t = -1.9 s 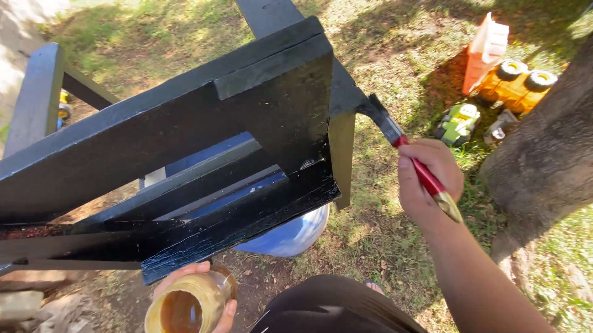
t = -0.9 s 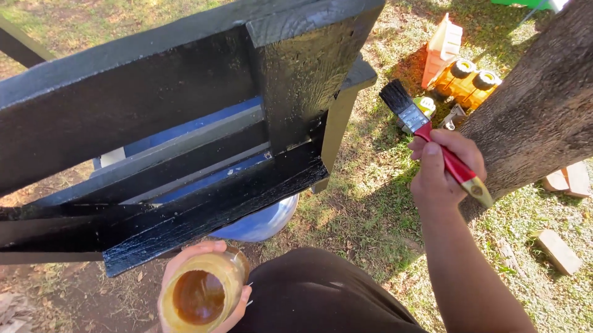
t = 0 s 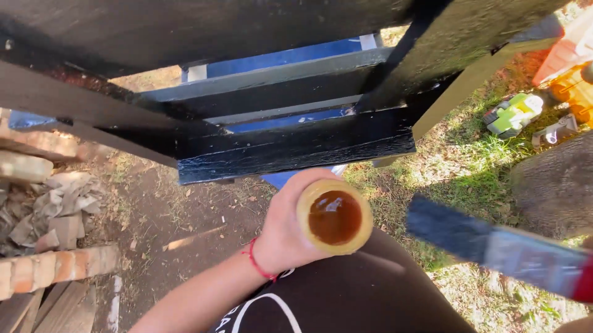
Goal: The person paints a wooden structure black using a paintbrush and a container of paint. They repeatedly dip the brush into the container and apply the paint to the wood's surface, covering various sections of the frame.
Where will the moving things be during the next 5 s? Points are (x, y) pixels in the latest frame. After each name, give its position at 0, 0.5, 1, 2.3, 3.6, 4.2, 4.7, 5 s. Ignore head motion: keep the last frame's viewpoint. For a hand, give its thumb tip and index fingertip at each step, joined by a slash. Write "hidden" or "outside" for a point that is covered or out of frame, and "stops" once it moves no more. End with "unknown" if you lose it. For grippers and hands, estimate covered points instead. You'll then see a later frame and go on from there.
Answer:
red-handled paintbrush: (454, 183) (399, 225) (444, 182) (500, 131) (445, 150) (520, 132) (486, 129) (513, 157)
glass jar of varnish: (334, 216) (329, 218) (338, 209) (331, 195) (306, 214) (305, 218) (304, 224) (298, 227)
left hand: (355, 244)/(335, 181) (345, 242)/(325, 179) (354, 234)/(332, 174) (352, 222)/(340, 167) (336, 236)/(320, 186) (337, 241)/(319, 189) (337, 242)/(321, 194) (330, 245)/(316, 199)

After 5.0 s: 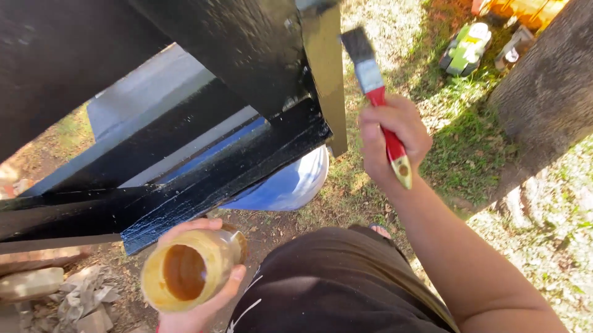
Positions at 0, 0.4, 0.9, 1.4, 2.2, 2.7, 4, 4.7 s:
red-handled paintbrush: (379, 105) (344, 92) (341, 91) (364, 94) (374, 97) (350, 121) (354, 149) (376, 85)
glass jar of varnish: (193, 265) (193, 277) (164, 280) (170, 278) (162, 276) (173, 271) (166, 279) (172, 282)
left hand: (243, 268)/(204, 228) (241, 271)/(205, 237) (219, 282)/(190, 242) (223, 280)/(194, 241) (216, 277)/(189, 233) (228, 272)/(194, 233) (216, 278)/(189, 237) (227, 274)/(188, 241)
right hand: (368, 122)/(359, 121) (338, 106)/(329, 93) (338, 103)/(332, 88) (358, 103)/(348, 94) (367, 104)/(357, 96) (343, 122)/(338, 115) (351, 152)/(341, 150) (374, 93)/(361, 84)

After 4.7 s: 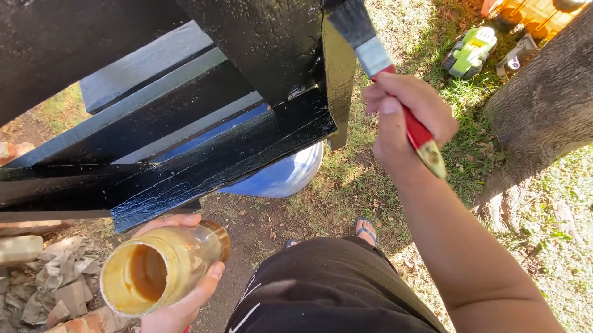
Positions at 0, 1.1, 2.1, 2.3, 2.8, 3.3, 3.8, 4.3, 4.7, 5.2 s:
red-handled paintbrush: (389, 83) (398, 81) (372, 97) (356, 131) (352, 153) (366, 128) (376, 174) (366, 116) (349, 141) (350, 161)
glass jar of varnish: (165, 265) (150, 275) (141, 289) (147, 287) (149, 274) (147, 275) (199, 271) (231, 281) (191, 289) (178, 288)
left hand: (220, 260)/(183, 224) (204, 269)/(166, 237) (203, 278)/(150, 242) (207, 279)/(155, 238) (208, 276)/(171, 228) (204, 270)/(158, 230) (251, 260)/(202, 228) (280, 266)/(230, 237) (242, 283)/(197, 244) (231, 283)/(186, 244)
right hand: (386, 91)/(374, 80) (402, 83)/(388, 70) (371, 99)/(362, 96) (352, 126)/(343, 124) (350, 156)/(342, 153) (360, 132)/(353, 130) (398, 192)/(371, 191) (372, 125)/(368, 136) (351, 145)/(347, 157) (351, 165)/(347, 174)

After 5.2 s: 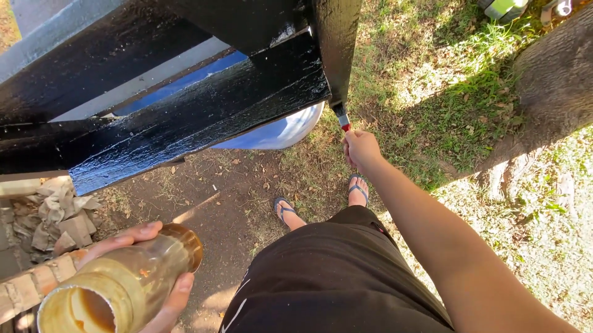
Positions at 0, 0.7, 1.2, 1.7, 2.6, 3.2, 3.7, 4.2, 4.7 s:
red-handled paintbrush: (347, 128) (345, 109) (341, 122) (356, 114) (345, 133) (351, 104) (346, 120) (353, 112) (351, 113)
glass jar of varnish: (120, 289) (124, 291) (124, 297) (117, 297) (117, 294) (121, 284) (112, 303) (110, 312) (118, 315)
left hand: (187, 278)/(132, 237) (189, 279)/(133, 241) (192, 285)/(137, 244) (186, 282)/(130, 246) (185, 288)/(132, 245) (183, 287)/(130, 239) (172, 302)/(112, 262) (172, 308)/(117, 265) (178, 311)/(124, 266)
right hand: (348, 132)/(341, 142) (345, 114)/(346, 129) (343, 129)/(339, 138) (358, 121)/(354, 133) (346, 141)/(340, 149) (354, 111)/(352, 129) (347, 123)/(342, 138) (358, 131)/(355, 132) (352, 116)/(353, 132)

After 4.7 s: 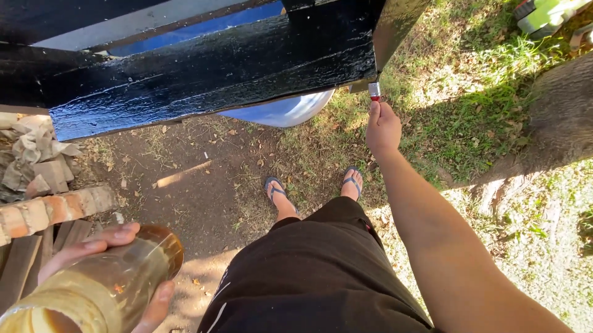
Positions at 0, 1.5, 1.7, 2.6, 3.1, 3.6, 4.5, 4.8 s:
red-handled paintbrush: (375, 99) (387, 104) (378, 103) (363, 117) (361, 119) (362, 119) (372, 127) (378, 95)
left hand: (167, 289)/(109, 232) (167, 287)/(101, 242) (165, 286)/(105, 238) (171, 288)/(104, 245) (169, 287)/(108, 242) (164, 289)/(101, 243) (166, 294)/(92, 249) (171, 296)/(98, 247)
right hand: (376, 103)/(373, 120) (385, 113)/(378, 127) (380, 108)/(374, 126) (362, 118)/(357, 132) (362, 119)/(356, 132) (361, 127)/(354, 139) (375, 132)/(368, 142) (379, 108)/(372, 122)

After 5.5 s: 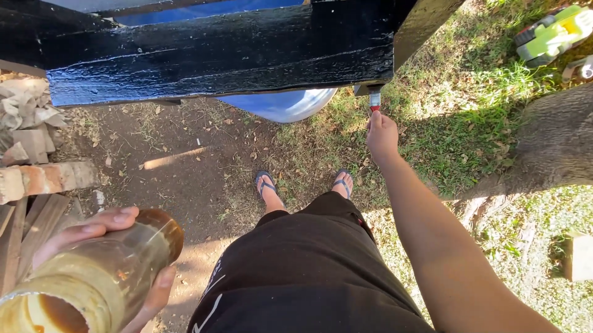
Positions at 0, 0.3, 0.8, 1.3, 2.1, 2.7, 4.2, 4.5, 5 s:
red-handled paintbrush: (375, 109) (371, 122) (441, 106) (363, 117) (425, 74) (507, 87) (501, 139) (452, 173) (330, 246)
glass jar of varnish: (95, 277) (85, 282) (88, 274) (87, 273) (81, 278) (82, 278) (289, 241) (264, 291) outside
left hand: (170, 279)/(116, 219) (162, 285)/(94, 230) (161, 273)/(94, 225) (159, 278)/(88, 232) (158, 276)/(85, 226) (165, 274)/(91, 221) (332, 251)/(290, 185) (312, 284)/(267, 240) outside
right hand: (377, 112)/(367, 129) (372, 128)/(363, 141) (430, 113)/(411, 131) (366, 120)/(361, 137) (422, 89)/(405, 115) (497, 109)/(466, 138) (499, 141)/(502, 140) (452, 180)/(456, 173) (350, 243)/(341, 248)

